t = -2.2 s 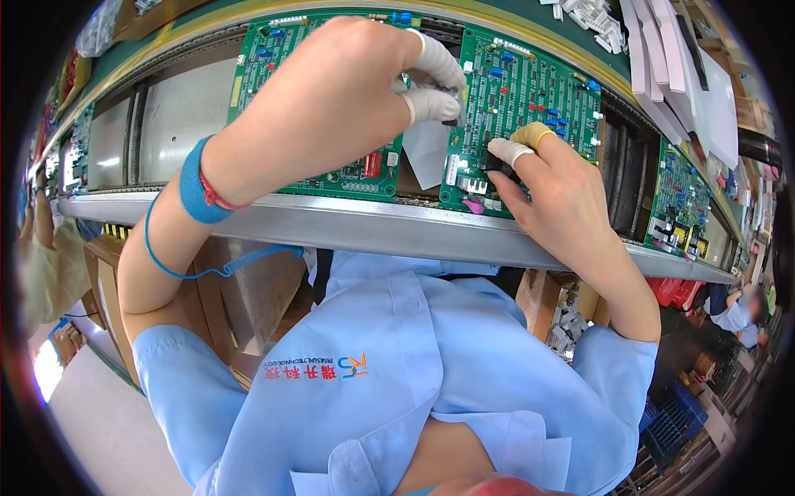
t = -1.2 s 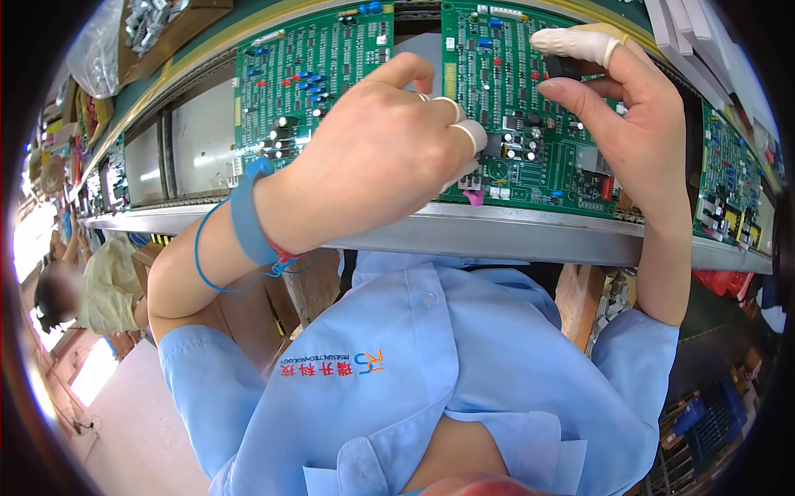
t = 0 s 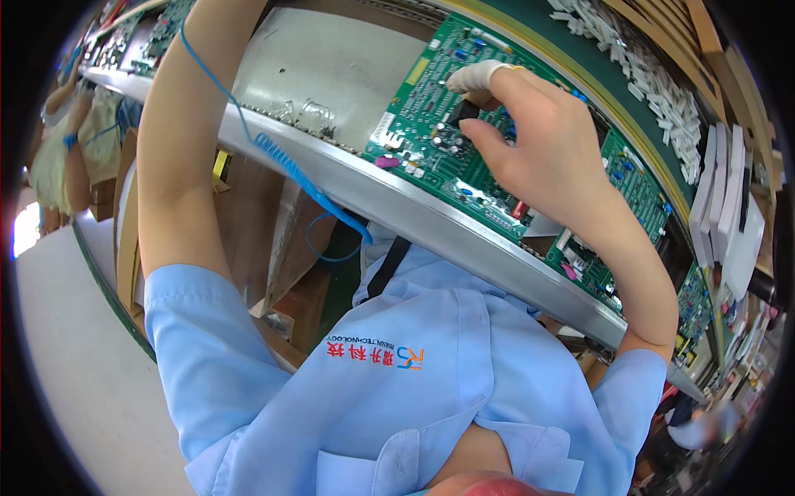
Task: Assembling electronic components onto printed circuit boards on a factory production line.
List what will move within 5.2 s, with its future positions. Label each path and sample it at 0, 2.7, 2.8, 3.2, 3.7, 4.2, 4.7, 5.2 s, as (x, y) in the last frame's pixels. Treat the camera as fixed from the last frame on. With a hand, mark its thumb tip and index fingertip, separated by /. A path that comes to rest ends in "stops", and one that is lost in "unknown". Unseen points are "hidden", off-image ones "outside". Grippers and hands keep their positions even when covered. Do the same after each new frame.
black block component: (467, 113) (420, 133) stops
small aluminium heat sink: hidden (404, 129) (383, 138) (408, 119) hidden hidden hidden (392, 135)
black cylindrical capacitor: hidden hidden hidden hidden hidden (653, 247) (660, 265) hidden
left hand: outside (351, 138)/(355, 128) (346, 137)/(353, 126) (375, 120)/(386, 113) (381, 116)/(392, 108) unknown

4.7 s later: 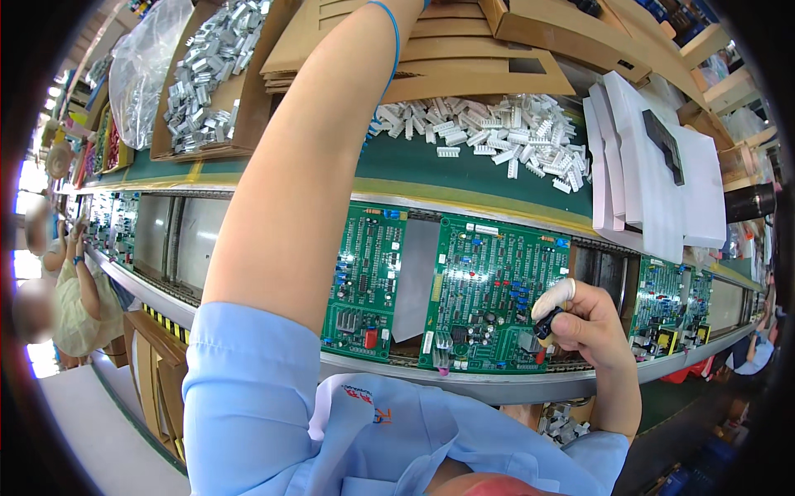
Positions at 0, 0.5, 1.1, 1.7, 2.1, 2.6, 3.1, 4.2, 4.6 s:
black cylindrical capacitor: (547, 325) hidden hidden hidden hidden hidden hidden (570, 137) (584, 290)
slotted cardboard divider: (453, 60) (453, 60) (377, 42) (357, 43) (351, 40) (322, 33) (298, 58) (208, 63) (208, 63)
shallow cardboard box: (571, 35) (563, 25) (575, 13) (548, 16) (565, 27) (554, 28) (557, 25) (565, 40) hidden
left hand: outside (446, 91)/(472, 34) (376, 32)/(393, 10) outside outside outside outside (387, 3)/outside outside
right hand: (555, 320)/(538, 312) (563, 32)/(569, 8) outside (567, 18)/(574, 14) (576, 24)/(583, 23) (566, 23)/(576, 17) (564, 23)/(573, 18) (587, 132)/(564, 120) (604, 297)/(576, 270)

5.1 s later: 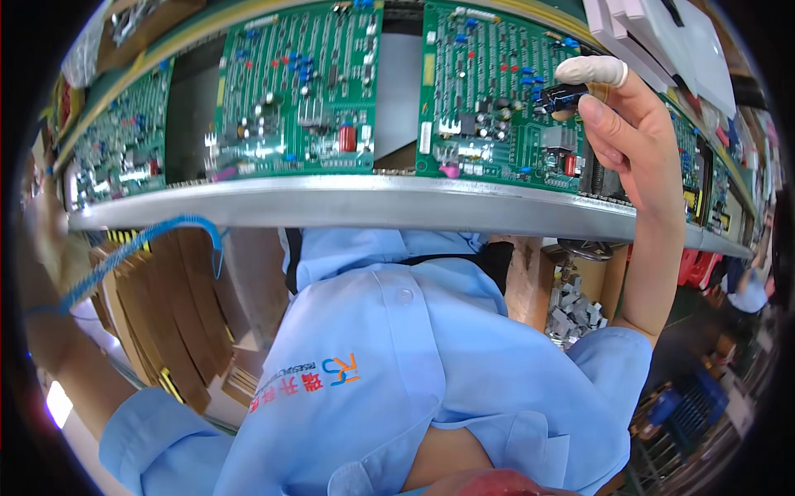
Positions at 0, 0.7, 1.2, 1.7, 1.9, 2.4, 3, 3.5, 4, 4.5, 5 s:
black cylindrical capacitor: (563, 97) (491, 173) (465, 170) (472, 178) (473, 175) (488, 185) (488, 185) (488, 185) (488, 185) hidden hidden
black cylindrical capacitor: hidden (552, 179) hidden hidden hidden hidden (622, 181) (625, 201) (602, 171) (328, 117) (232, 188)
white rectangular component: hidden (294, 131) (325, 146) (350, 181) (356, 179) (427, 175) hidden hidden (519, 217) hidden hidden
white rectangular component: hidden hidden hidden (287, 173) (291, 172) (344, 151) hidden hidden (403, 115) (211, 169) (127, 216)
left hand: (105, 32)/outside (298, 132)/(328, 105) (314, 160)/(337, 127) (358, 192)/(369, 150) (366, 189)/(378, 144) (418, 172)/(419, 145) (482, 172)/(475, 150) (513, 199)/(519, 185) (418, 158)/(438, 121) (113, 329)/(91, 289) (127, 228)/(129, 211)
right hand: (578, 104)/(555, 73) (502, 183)/(495, 149) (483, 181)/(486, 151) (485, 189)/(490, 160) (478, 187)/(486, 156) (568, 155)/(553, 114) (620, 181)/(612, 129) (636, 209)/(632, 143) (608, 193)/(569, 118) (342, 130)/(311, 85) (245, 189)/(223, 173)

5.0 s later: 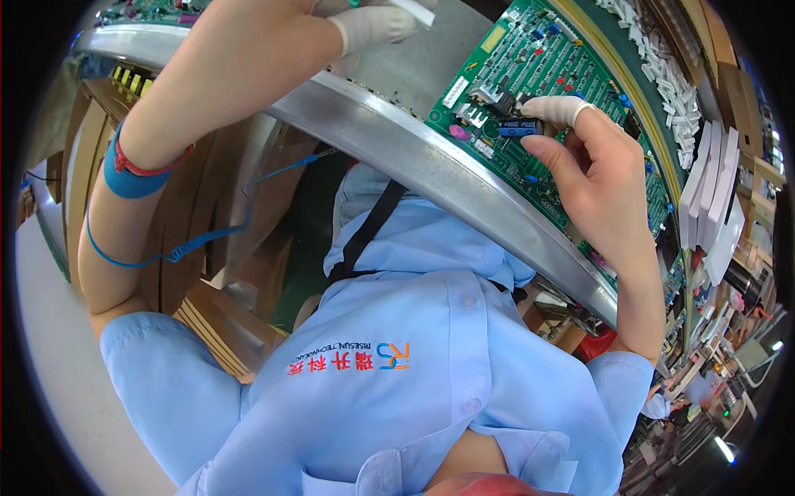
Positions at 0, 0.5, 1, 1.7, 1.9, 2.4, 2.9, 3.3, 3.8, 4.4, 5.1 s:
black cylindrical capacitor: (520, 128) (499, 133) (504, 138) (516, 133) (508, 137) (504, 141) hidden hidden hidden hidden (525, 139)
white rectangular component: (414, 11) (428, 39) (440, 50) (446, 58) (440, 59) (448, 60) (538, 142) hidden hidden hidden (530, 175)
left hand: (410, 19)/(407, 8) (420, 51)/(417, 32) (428, 68)/(427, 44) (426, 70)/(430, 46) (429, 71)/(433, 48) (429, 79)/(430, 57) (526, 140)/(529, 124) (514, 155)/(520, 147) (501, 158)/(510, 152) (500, 166)/(534, 154) (108, 270)/(103, 264)
right hand: (532, 142)/(533, 115) (525, 150)/(515, 123) (520, 151)/(526, 140) (530, 142)/(527, 120) (527, 151)/(518, 131) (521, 155)/(531, 157) (597, 202)/(608, 162) (598, 235)/(611, 205) (559, 240)/(567, 216) (574, 242)/(579, 223) (627, 192)/(624, 168)

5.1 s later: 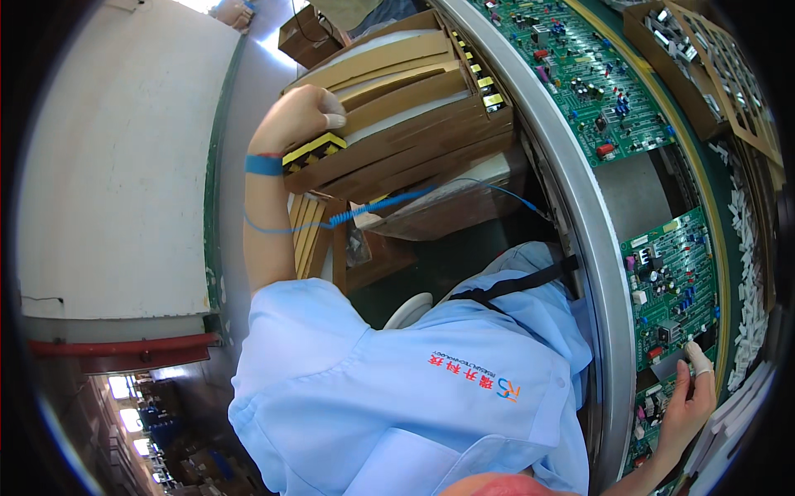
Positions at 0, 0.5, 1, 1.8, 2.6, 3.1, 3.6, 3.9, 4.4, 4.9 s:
yellow and black transformer: (323, 146) (325, 143) hidden hidden (633, 228) (684, 311) (678, 328) (680, 348) (679, 384) (690, 411)
finned heat sink with black chip: hidden hidden hidden hidden (674, 450) (667, 423) (665, 426) (665, 430) (665, 436) (666, 442)
left hand: (334, 120)/(332, 115) (317, 127)/(311, 120) (395, 105)/(400, 99) (285, 101)/(288, 92) (641, 179)/(652, 182) (675, 326)/(690, 265) (671, 340)/(688, 286) (669, 361)/(693, 313) (668, 409)/(696, 354) (678, 432)/(710, 395)
right hand: (684, 365)/(691, 346) (693, 370)/(699, 353) outside (527, 495)/outside (662, 458)/(680, 443) (648, 430)/(668, 419) (649, 431)/(665, 419) (647, 436)/(662, 418) (640, 436)/(654, 422) (631, 469)/(651, 456)

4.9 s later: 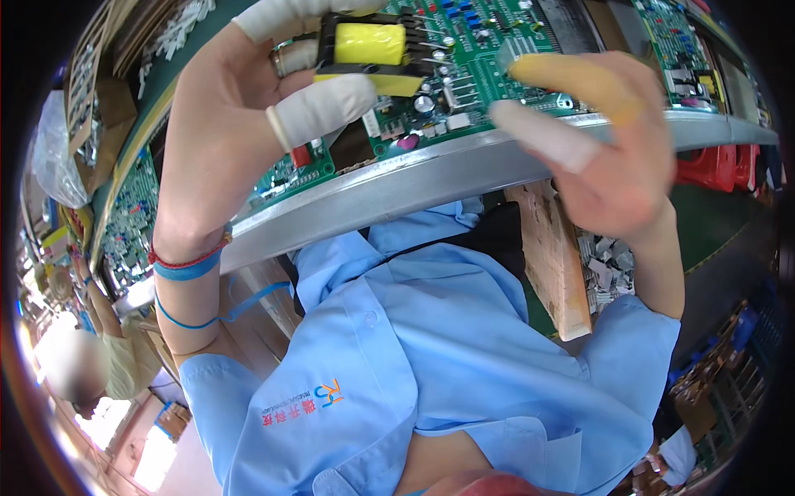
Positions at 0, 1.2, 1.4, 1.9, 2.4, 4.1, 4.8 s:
yellow and black transformer: (370, 52) (504, 64) (525, 68) (524, 66) (499, 77) hidden (306, 121)
finned heat sink with black chip: hidden hidden hidden hidden hidden (329, 92) (256, 166)
left hand: (382, 99)/outside (473, 80)/(492, 12) (497, 91)/outside (511, 86)/outside (462, 88)/(456, 38) (225, 403)/(216, 401) (209, 403)/(205, 400)
right hand: (565, 138)/(528, 103) (604, 231)/(615, 229) (607, 223)/(618, 219) (590, 215)/(599, 208) (586, 211)/(598, 207) (351, 109)/(305, 63) (277, 166)/(244, 149)

